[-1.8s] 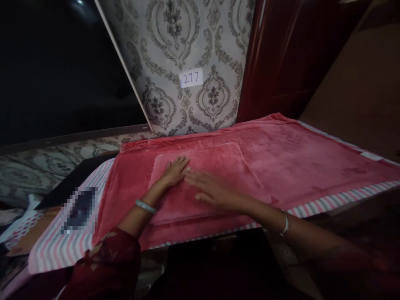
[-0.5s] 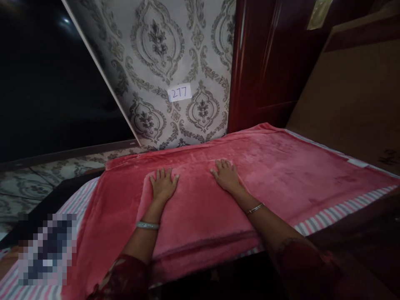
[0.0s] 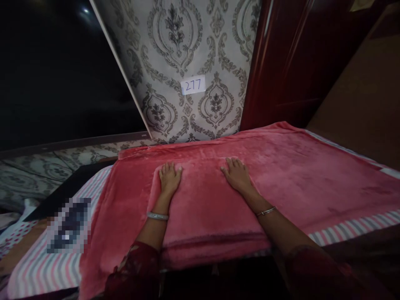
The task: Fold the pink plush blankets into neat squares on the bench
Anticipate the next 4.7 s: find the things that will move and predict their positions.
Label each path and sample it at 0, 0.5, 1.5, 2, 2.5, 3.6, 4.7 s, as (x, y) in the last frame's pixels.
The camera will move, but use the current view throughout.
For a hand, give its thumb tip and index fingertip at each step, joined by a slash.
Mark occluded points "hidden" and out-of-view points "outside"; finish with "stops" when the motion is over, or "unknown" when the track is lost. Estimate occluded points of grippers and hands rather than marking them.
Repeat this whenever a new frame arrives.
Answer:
left hand: (180, 168)/(175, 162) (150, 167)/(151, 161) (190, 229)/(191, 206) (175, 235)/(172, 214) (210, 250)/(205, 219) (188, 230)/(181, 203) (179, 217)/(176, 199)
right hand: (223, 167)/(227, 160) (224, 167)/(228, 159) (228, 225)/(219, 202) (251, 222)/(246, 199) (218, 238)/(212, 213) (241, 221)/(239, 194) (242, 211)/(234, 195)

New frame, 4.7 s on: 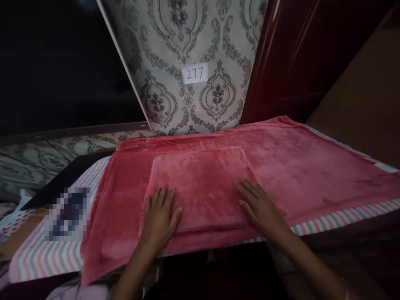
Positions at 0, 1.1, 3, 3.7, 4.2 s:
small folded pink plush blanket: (201, 188) (201, 188) (206, 191) (204, 197) (199, 198)
left hand: (178, 205)/(175, 189) (197, 192)/(194, 176) (158, 181)/(158, 178) (159, 192)/(158, 184) (155, 187)/(149, 170)
right hand: (239, 200)/(232, 184) (208, 189)/(205, 175) (248, 169)/(243, 165) (249, 177)/(247, 169) (248, 179)/(245, 161)

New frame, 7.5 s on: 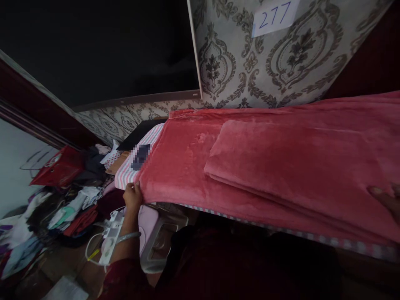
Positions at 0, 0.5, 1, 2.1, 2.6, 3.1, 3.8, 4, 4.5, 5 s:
small folded pink plush blanket: hidden (283, 163) (280, 160) (250, 166) stops
left hand: (137, 182)/(136, 183) (190, 153)/(190, 151) unknown

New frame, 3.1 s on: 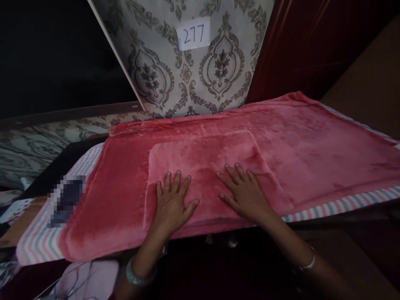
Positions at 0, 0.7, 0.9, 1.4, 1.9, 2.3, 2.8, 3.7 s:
left hand: (196, 199)/(189, 178) (214, 196)/(207, 174) (225, 198)/(215, 175) (224, 200)/(215, 178) (223, 201)/(215, 177) (192, 175)/(189, 154) (195, 166)/(190, 152) (181, 157)/(178, 146)
right hand: (219, 193)/(217, 173) (238, 179)/(231, 164) (237, 181)/(232, 166) (236, 184)/(232, 169) (237, 182)/(233, 168) (220, 163)/(216, 147) (202, 162)/(199, 149) (228, 147)/(227, 135)

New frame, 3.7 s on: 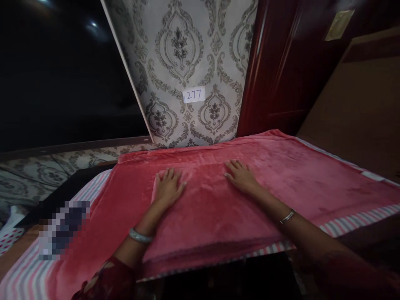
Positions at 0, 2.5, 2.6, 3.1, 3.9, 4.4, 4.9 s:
small folded pink plush blanket: (205, 208) (219, 203) (219, 202) (217, 203) (218, 197) (211, 205) (341, 201)
left hand: (184, 183)/(181, 172) (162, 182)/(166, 181) (162, 182)/(166, 181) (185, 217)/(185, 212) (181, 173)/(181, 165) (189, 187)/(177, 172) unknown
right hand: (225, 173)/(224, 163) (267, 203)/(269, 187) (269, 202)/(271, 187) (224, 167)/(225, 156) (238, 152)/(240, 155) (238, 181)/(242, 166) outside

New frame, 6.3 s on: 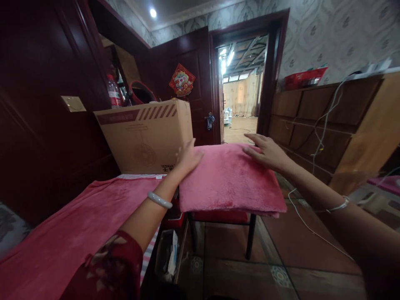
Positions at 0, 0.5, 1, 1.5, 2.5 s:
left hand: (203, 153)/(196, 140) (223, 163)/(215, 152) (214, 164)/(207, 152) (155, 212)/(153, 193) unknown
right hand: (242, 149)/(242, 136) (228, 167)/(226, 150) (228, 166)/(227, 150) (228, 170)/(224, 149) outside/(80, 296)

